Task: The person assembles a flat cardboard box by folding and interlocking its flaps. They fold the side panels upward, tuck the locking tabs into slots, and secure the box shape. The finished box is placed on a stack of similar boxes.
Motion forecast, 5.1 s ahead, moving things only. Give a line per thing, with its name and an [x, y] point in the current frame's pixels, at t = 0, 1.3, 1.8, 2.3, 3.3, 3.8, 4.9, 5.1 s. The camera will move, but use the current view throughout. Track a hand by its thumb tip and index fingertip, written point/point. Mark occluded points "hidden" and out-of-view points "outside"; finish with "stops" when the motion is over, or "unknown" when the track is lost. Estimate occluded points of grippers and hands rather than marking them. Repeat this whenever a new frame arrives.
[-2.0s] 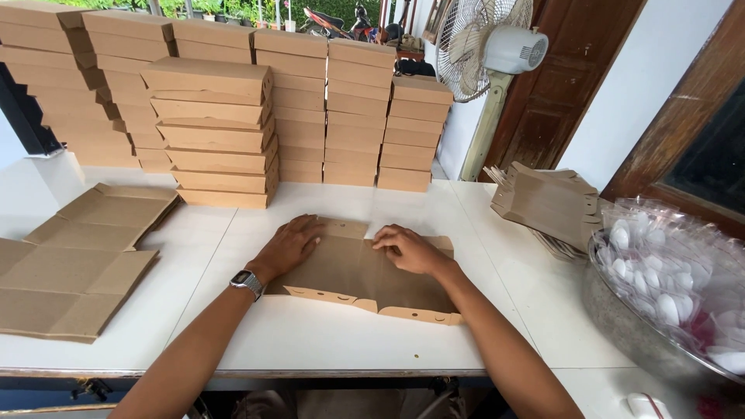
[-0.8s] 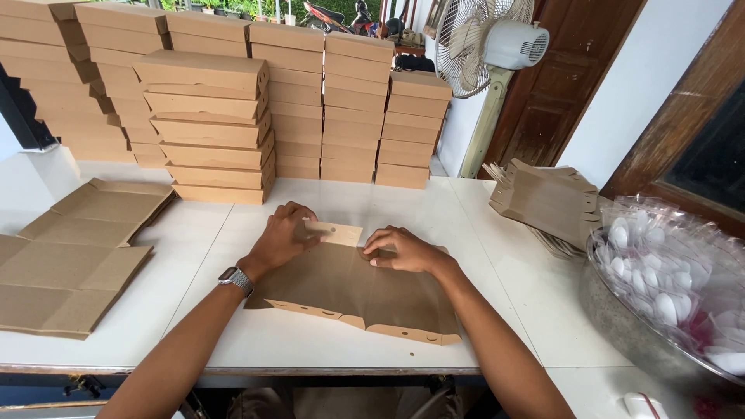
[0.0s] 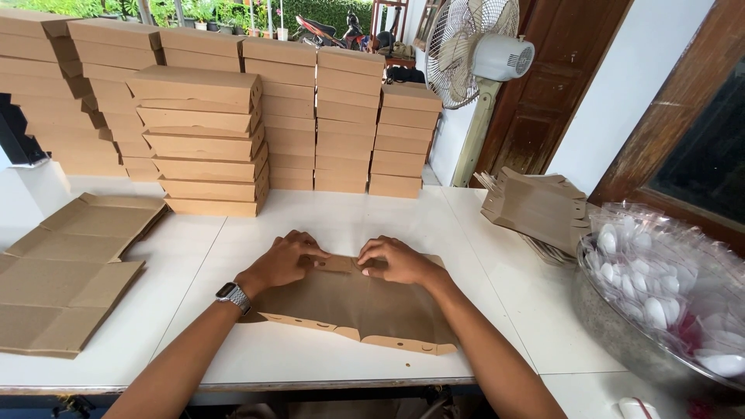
brown cardboard box blank: [352, 303] [351, 300] [352, 303] [353, 302] [348, 297] [369, 263] [341, 271] [341, 272]
left hand: [318, 264]/[328, 258] [289, 249]/[293, 247] [294, 247]/[292, 246] [291, 251]/[294, 250] [303, 231]/[302, 223] [273, 187]/[292, 209] [295, 221]/[293, 206] [294, 221]/[289, 207]
right hand: [363, 273]/[360, 267] [355, 278]/[348, 266] [357, 277]/[348, 265] [357, 274]/[349, 264] [359, 261]/[358, 256] [400, 226]/[400, 226] [377, 230]/[386, 206] [377, 229]/[386, 203]

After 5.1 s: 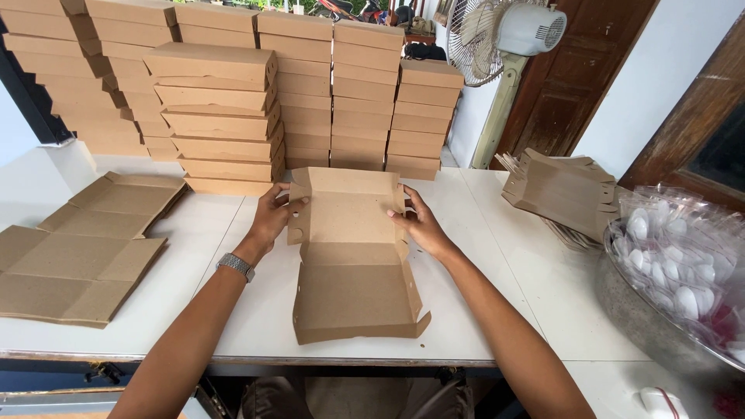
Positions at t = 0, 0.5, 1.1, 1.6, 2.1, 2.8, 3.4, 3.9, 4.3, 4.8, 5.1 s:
brown cardboard box blank: [353, 255] [351, 259] [355, 260] [356, 263] [356, 265] [359, 259] [357, 255] [359, 235] stops
left hand: [306, 203]/[301, 189] [309, 204]/[304, 189] [302, 181]/[313, 191] [304, 180]/[313, 189] [310, 192]/[307, 199] [313, 202]/[311, 195] [309, 198]/[303, 192] [310, 194]/[307, 185] [310, 194]/[306, 189] [312, 204]/[309, 195] [316, 200]/[313, 194]
right hand: [390, 213]/[399, 186] [392, 211]/[398, 188] [401, 198]/[401, 189] [405, 199]/[404, 180] [399, 202]/[399, 197] [398, 204]/[406, 196] [403, 198]/[405, 196] [411, 205]/[416, 182] [409, 200]/[412, 189] [411, 198]/[413, 187] [408, 210]/[414, 184]

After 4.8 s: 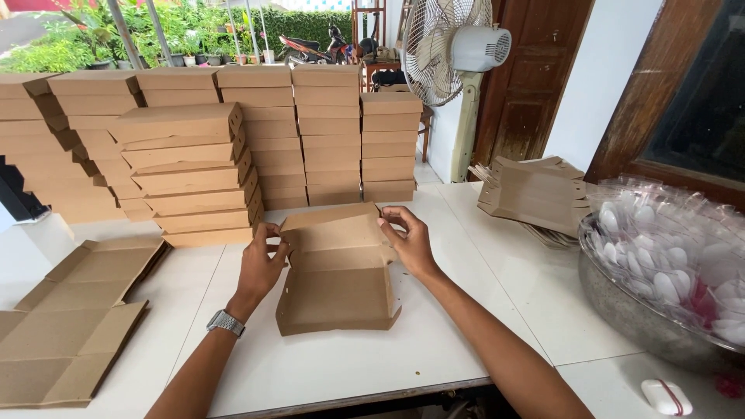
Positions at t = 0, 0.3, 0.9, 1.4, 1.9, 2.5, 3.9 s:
brown cardboard box blank: [336, 267] [334, 268] [331, 272] [323, 278] stops
left hand: [285, 243]/[280, 234] [287, 238]/[283, 233] [283, 238]/[281, 233] [277, 236]/[275, 228] [277, 242]/[274, 233] [278, 248]/[277, 244] [288, 243]/[283, 212]
right hand: [380, 222]/[382, 212] [381, 234]/[383, 208] [393, 254]/[394, 221] [392, 272]/[370, 243] [374, 259]/[378, 242] [372, 246]/[376, 231] [371, 240]/[367, 217]

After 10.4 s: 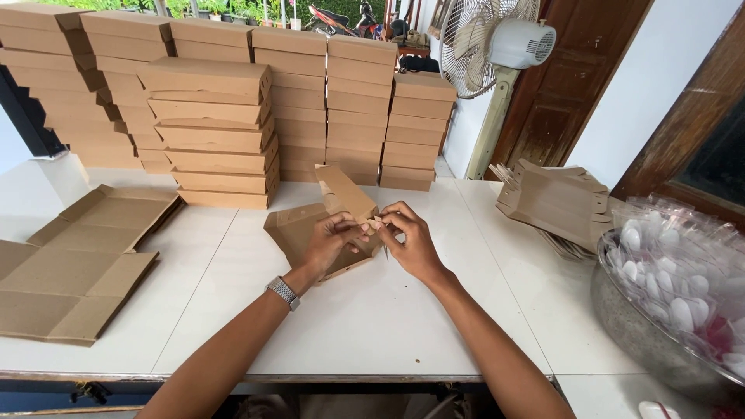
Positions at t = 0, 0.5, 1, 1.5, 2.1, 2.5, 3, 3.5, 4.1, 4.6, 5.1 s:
brown cardboard box blank: [328, 222] [325, 222] [328, 225] [327, 226] [328, 224] [329, 224] [329, 223] [328, 226] [332, 227] [334, 225] [307, 227]
left hand: [366, 231]/[362, 230] [366, 230]/[360, 230] [371, 230]/[363, 231] [371, 230]/[365, 227] [359, 222]/[362, 226] [362, 222]/[365, 224] [369, 230]/[366, 224] [371, 234]/[368, 224] [371, 232]/[370, 225] [376, 231]/[376, 221] [329, 192]/[318, 184]
right hand: [378, 223]/[378, 228] [379, 224]/[379, 227] [379, 225]/[380, 226] [380, 227]/[381, 229] [380, 226]/[376, 230] [377, 226]/[375, 229] [377, 229]/[373, 224] [375, 231]/[372, 227] [373, 230]/[391, 200] [374, 235]/[380, 208] [369, 246]/[366, 214]

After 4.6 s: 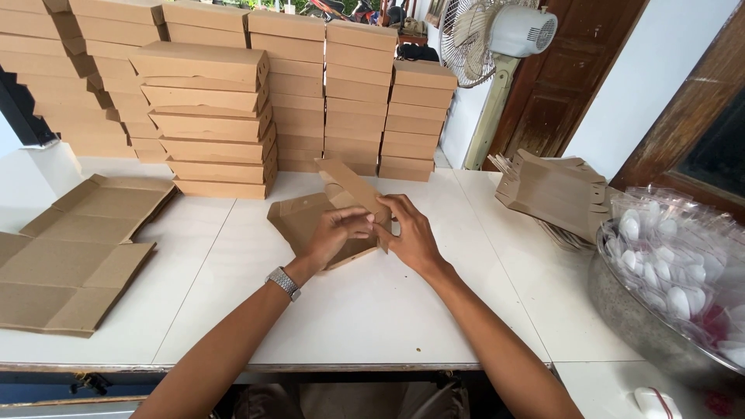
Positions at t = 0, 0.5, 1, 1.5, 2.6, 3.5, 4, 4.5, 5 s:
brown cardboard box blank: [331, 215] [303, 217] [321, 209] [328, 207] [333, 200] [329, 203] [330, 203] [330, 204] [335, 206]
left hand: [373, 221]/[374, 211] [326, 182]/[315, 174] [358, 215]/[356, 220] [380, 222]/[373, 220] [373, 215]/[370, 209] [372, 212]/[369, 200] [374, 216]/[368, 203] [376, 215]/[371, 209] [372, 221]/[380, 213]
right hand: [372, 225]/[377, 198] [366, 236]/[364, 204] [365, 236]/[377, 206] [378, 210]/[378, 212] [384, 205]/[382, 213] [380, 208]/[378, 215] [382, 207]/[380, 212] [377, 215]/[377, 216] [374, 227]/[392, 178]

